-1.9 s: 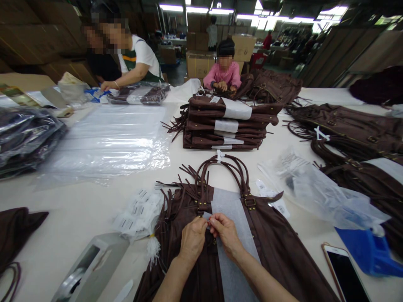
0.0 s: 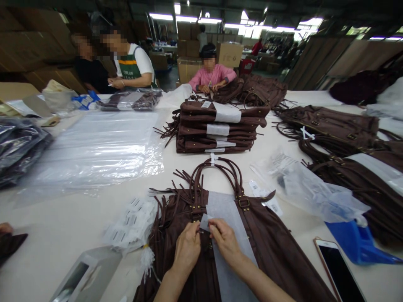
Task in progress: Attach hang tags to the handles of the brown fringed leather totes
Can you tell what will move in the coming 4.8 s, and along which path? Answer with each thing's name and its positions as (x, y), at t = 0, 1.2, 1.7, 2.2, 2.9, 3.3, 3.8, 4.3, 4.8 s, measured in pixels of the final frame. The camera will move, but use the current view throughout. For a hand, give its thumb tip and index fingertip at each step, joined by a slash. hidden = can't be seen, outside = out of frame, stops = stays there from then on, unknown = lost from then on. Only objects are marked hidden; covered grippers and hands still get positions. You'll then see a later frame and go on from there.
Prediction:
grey rectangular hang tag: (205, 222) hidden hidden (198, 258) stops
white hang tag in clear sleeve: (274, 206) (286, 206) (278, 206) (310, 223) (282, 292) (280, 301) (257, 293) (250, 268) (244, 249)
right hand: (213, 226)/(208, 224) (280, 209)/(276, 208) (277, 204)/(279, 204) (302, 232)/(291, 220) outside/(265, 283) outside/(263, 294) (250, 297)/(239, 249) (213, 238)/(211, 245) (205, 226)/(203, 234)

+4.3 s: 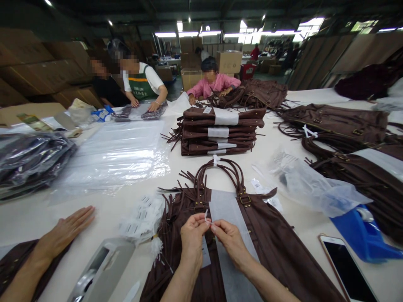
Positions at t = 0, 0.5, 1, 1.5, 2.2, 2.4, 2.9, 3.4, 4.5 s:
white hang tag in clear sleeve: (245, 250) (241, 236) (238, 237) (224, 240) (205, 244) (199, 238) (198, 238) (197, 238) (198, 234)
left hand: (210, 223)/(206, 217) (197, 206)/(195, 207) (198, 211)/(198, 206) (195, 212)/(201, 209) (190, 208)/(193, 210) (189, 208)/(191, 210) (191, 209)/(192, 210) (190, 208)/(191, 209) (187, 210)/(187, 209)
right hand: (213, 226)/(211, 233) (207, 218)/(205, 225) (206, 216)/(203, 222) (201, 210)/(198, 214) (197, 217)/(198, 214) (199, 223)/(199, 215) (199, 221)/(200, 215) (198, 223)/(200, 213) (201, 227)/(200, 216)

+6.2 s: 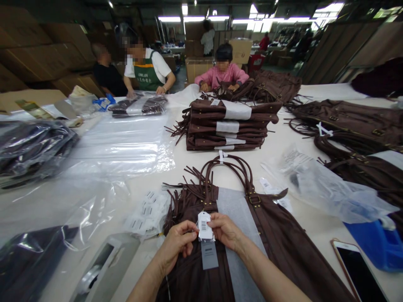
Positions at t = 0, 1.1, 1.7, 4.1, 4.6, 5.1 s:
white hang tag in clear sleeve: (205, 226) (198, 220) (196, 215) (211, 254) stops
left hand: (198, 234)/(198, 233) (202, 238)/(201, 230) (194, 230)/(195, 225) unknown
right hand: (208, 226)/(208, 221) (201, 223)/(203, 225) (199, 220)/(200, 223) (333, 278)/(324, 291) (332, 276)/(319, 283) (335, 275)/(323, 287)

